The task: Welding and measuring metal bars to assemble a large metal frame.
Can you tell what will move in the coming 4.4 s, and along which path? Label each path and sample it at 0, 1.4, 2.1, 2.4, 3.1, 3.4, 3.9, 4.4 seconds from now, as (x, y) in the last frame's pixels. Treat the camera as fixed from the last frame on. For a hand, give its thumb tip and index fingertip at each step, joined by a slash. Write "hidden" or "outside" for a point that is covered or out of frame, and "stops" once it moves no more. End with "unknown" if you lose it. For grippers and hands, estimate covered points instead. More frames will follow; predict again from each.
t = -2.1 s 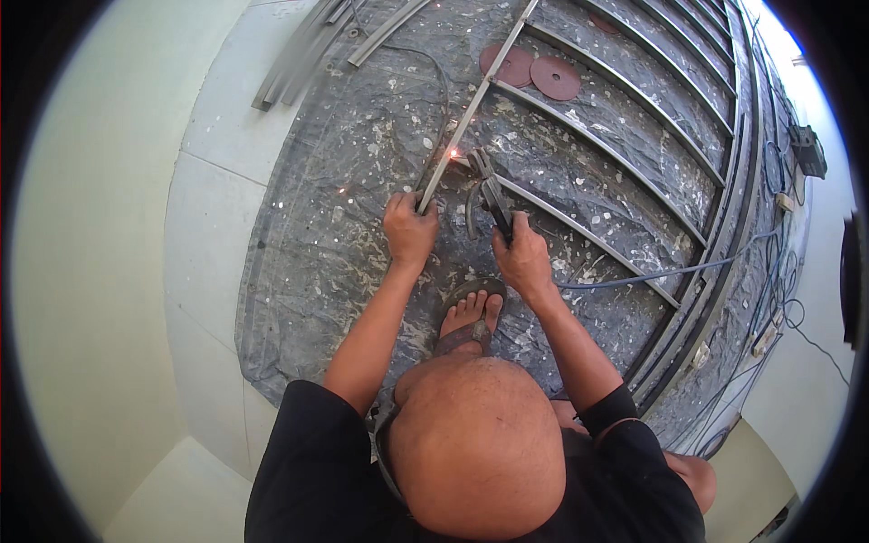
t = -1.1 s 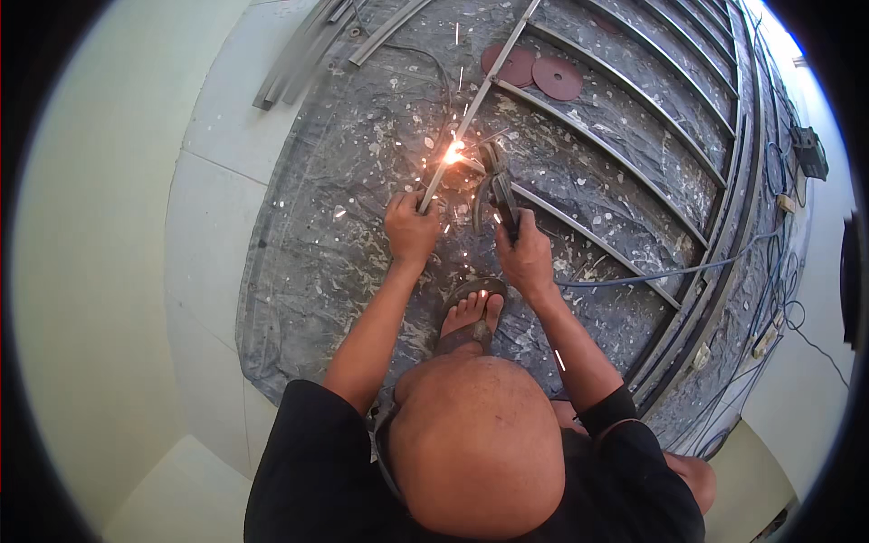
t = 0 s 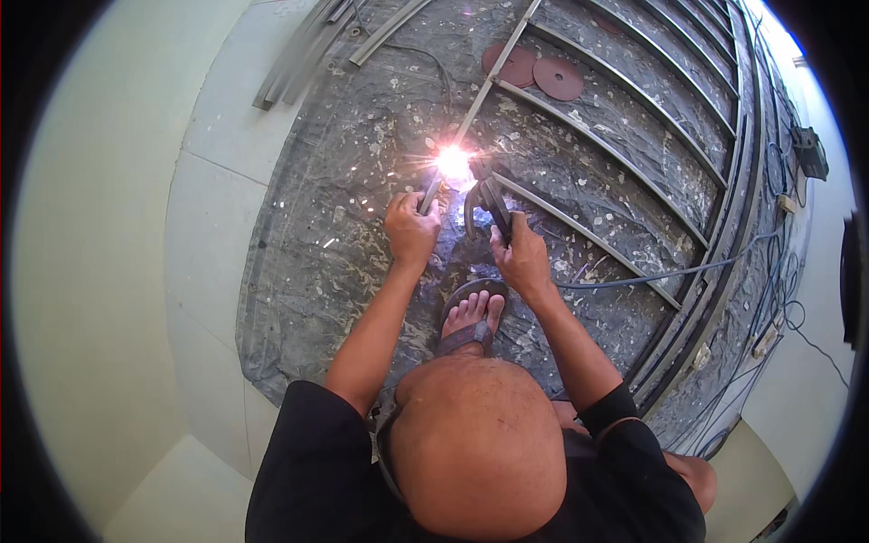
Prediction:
black welding electrode holder: (494, 201) (772, 254) (801, 432) (756, 460) (681, 407) stops
small dark metal piece: hidden hidden hidden hidden (477, 251) (426, 295) (406, 323) (227, 289)
left hand: (433, 202)/(424, 198) (576, 234)/(578, 229) (566, 231)/(571, 219) (562, 227)/(566, 217) (483, 269)/(493, 245) (442, 309)/(437, 288) (431, 337)/(417, 314) (274, 300)/(253, 279)
right hand: (494, 231)/(510, 224) (758, 279)/(754, 286) (784, 455)/(792, 454) (741, 484)/(752, 482) (672, 421)/(683, 423) (672, 417)/(682, 417) (704, 242)/(702, 242) (711, 231)/(713, 233)

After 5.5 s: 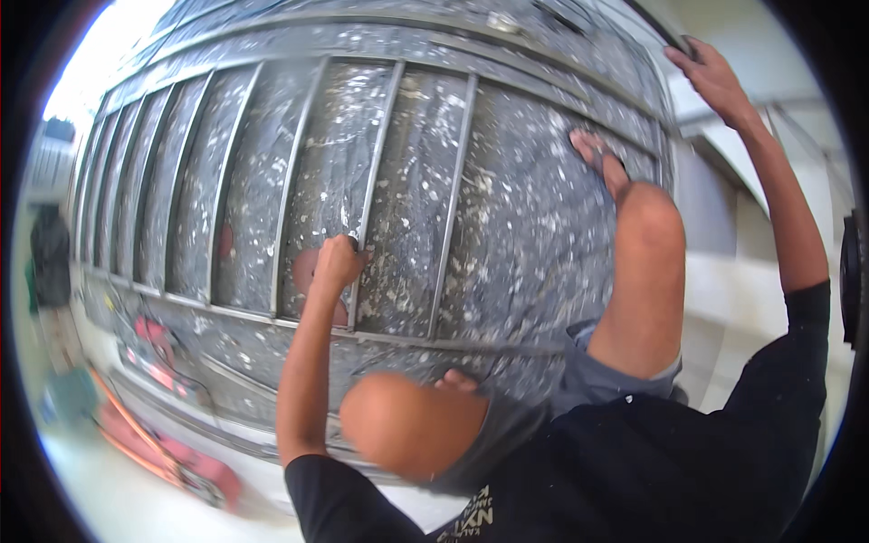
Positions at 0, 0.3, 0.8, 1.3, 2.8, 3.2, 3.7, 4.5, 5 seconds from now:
short steel square tube: (649, 18) (778, 174) (624, 185) (539, 239) (515, 225) (513, 221) (511, 215) (509, 212) (504, 211)
small dark metal piece: (352, 244) (350, 246) (343, 239) (334, 352) (486, 329) (486, 332) (479, 322) hidden hidden
left hand: (368, 252)/(351, 249) (369, 256)/(352, 251) (361, 251)/(347, 248) (344, 345)/(323, 338) (491, 333)/(486, 311) (490, 335)/(483, 319) (491, 330)/(486, 322) (498, 324)/(479, 318) (495, 327)/(479, 319)
right hand: (669, 46)/(674, 48) (766, 203)/(763, 202) (601, 229)/(602, 243) (508, 300)/(508, 310) (493, 276)/(499, 281) (492, 276)/(500, 281) (491, 277)/(504, 276) (492, 289)/(502, 289) (497, 248)/(515, 245)

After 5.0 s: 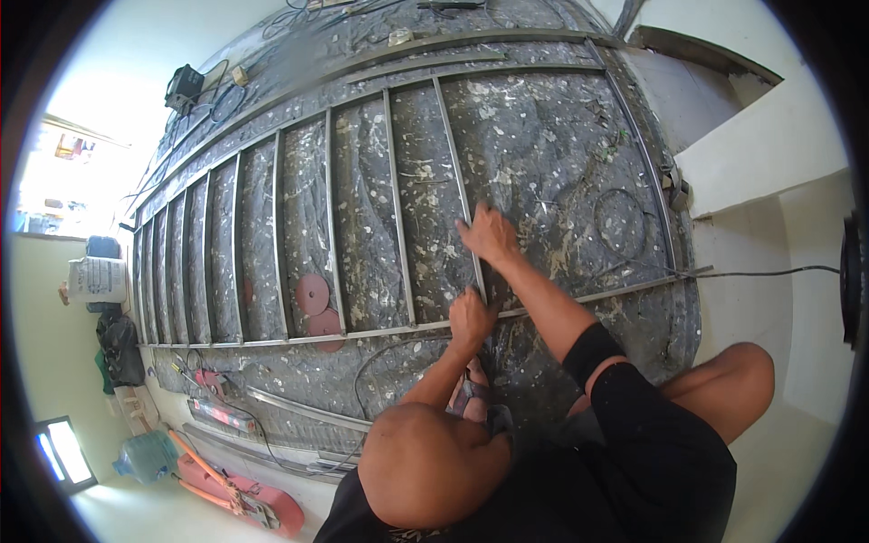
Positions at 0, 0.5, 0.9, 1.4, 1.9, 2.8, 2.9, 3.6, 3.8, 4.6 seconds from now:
short steel square tube: hidden hidden hidden hidden (249, 127) (241, 161) (234, 163) (212, 142) (246, 133) (302, 164)
small dark metal piece: hidden hidden hidden (467, 291) (300, 136) (281, 152) (276, 154) (230, 141) (235, 140) (373, 343)
left hand: (495, 302)/(476, 298) (495, 305)/(477, 301) (494, 308)/(477, 303) (483, 288)/(467, 281) (307, 134)/(299, 131) (282, 146)/(268, 148) (275, 149)/(263, 150) (240, 129)/(241, 130) (218, 131)/(215, 134) (371, 344)/(348, 317)
right hand: (461, 222)/(483, 214) (452, 195)/(468, 186) (452, 198)/(467, 190) (498, 152)/(511, 142) (498, 131)/(506, 120) (499, 140)/(507, 126) (496, 141)/(504, 126) (490, 133)/(499, 121) (486, 128)/(495, 117) (589, 120)/(583, 105)

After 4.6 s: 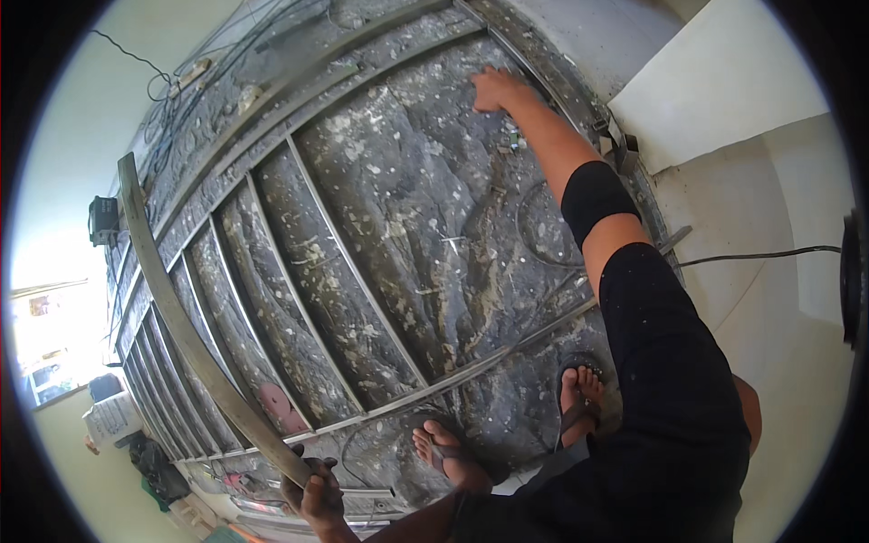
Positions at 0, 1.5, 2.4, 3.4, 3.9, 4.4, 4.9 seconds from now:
short steel square tube: (187, 339) (235, 358) (249, 372) (255, 360) (262, 363) (265, 360) (269, 357)
small dark metal piece: (320, 467) (345, 476) (352, 480) (358, 479) (357, 475) stops
small steel tube offcut: hidden hidden hidden (569, 97) (495, 169) (526, 139) (519, 110)
left hand: (314, 477)/(295, 445) (340, 486)/(322, 455) (347, 492)/(331, 458) (351, 489)/(335, 454) (352, 485)/(336, 448) stops
right hand: (486, 100)/(475, 82) (588, 97)/(591, 89) (506, 151)/(496, 106) (574, 109)/(569, 101) (501, 178)/(501, 168) (533, 150)/(529, 142) (531, 103)/(525, 97)

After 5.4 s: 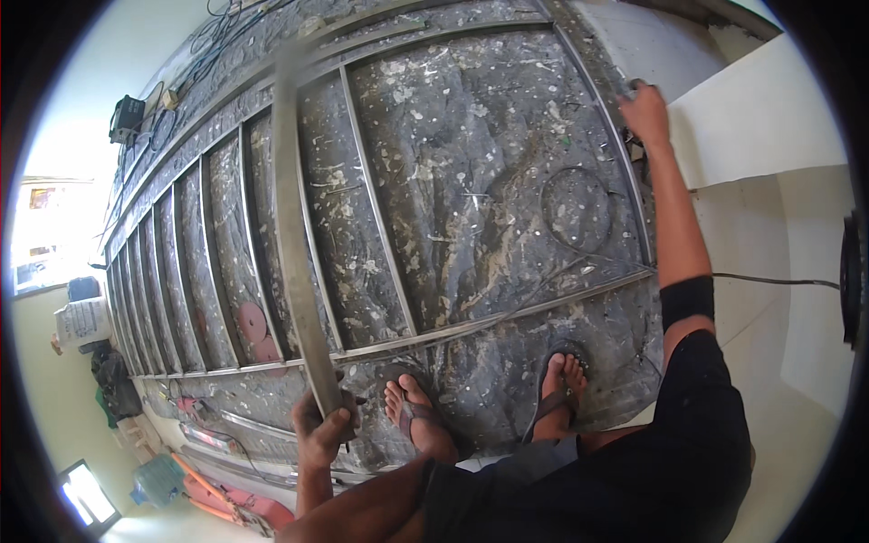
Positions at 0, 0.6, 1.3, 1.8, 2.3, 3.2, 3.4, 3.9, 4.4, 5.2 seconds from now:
short steel square tube: (293, 244) (506, 174) (483, 165) (478, 170) (479, 173) (468, 176) (469, 176) (472, 172) (477, 167) (480, 166)
small dark metal piece: (345, 405) (463, 339) (432, 373) (432, 371) (447, 363) hidden hidden hidden hidden hidden
black power cable: (625, 262) (625, 262) (625, 262) (625, 262) (625, 262) (629, 277) (692, 315) (660, 377) (668, 375) (655, 374)
left hand: (345, 410)/(339, 375) (481, 358)/(474, 329) (450, 384)/(444, 362) (449, 381)/(445, 360) (459, 374)/(455, 353) (478, 390)/(496, 380) (445, 433)/(453, 423) (506, 366)/(507, 337) (509, 367)/(502, 346) (497, 327)/(488, 308)
right hand: (621, 91)/(630, 83) (494, 197)/(499, 203) (471, 186)/(488, 186) (465, 185)/(484, 190) (466, 188)/(484, 191) (452, 184)/(472, 188) (455, 185)/(472, 191) (462, 181)/(479, 176) (471, 178)/(483, 176) (475, 178)/(487, 176)

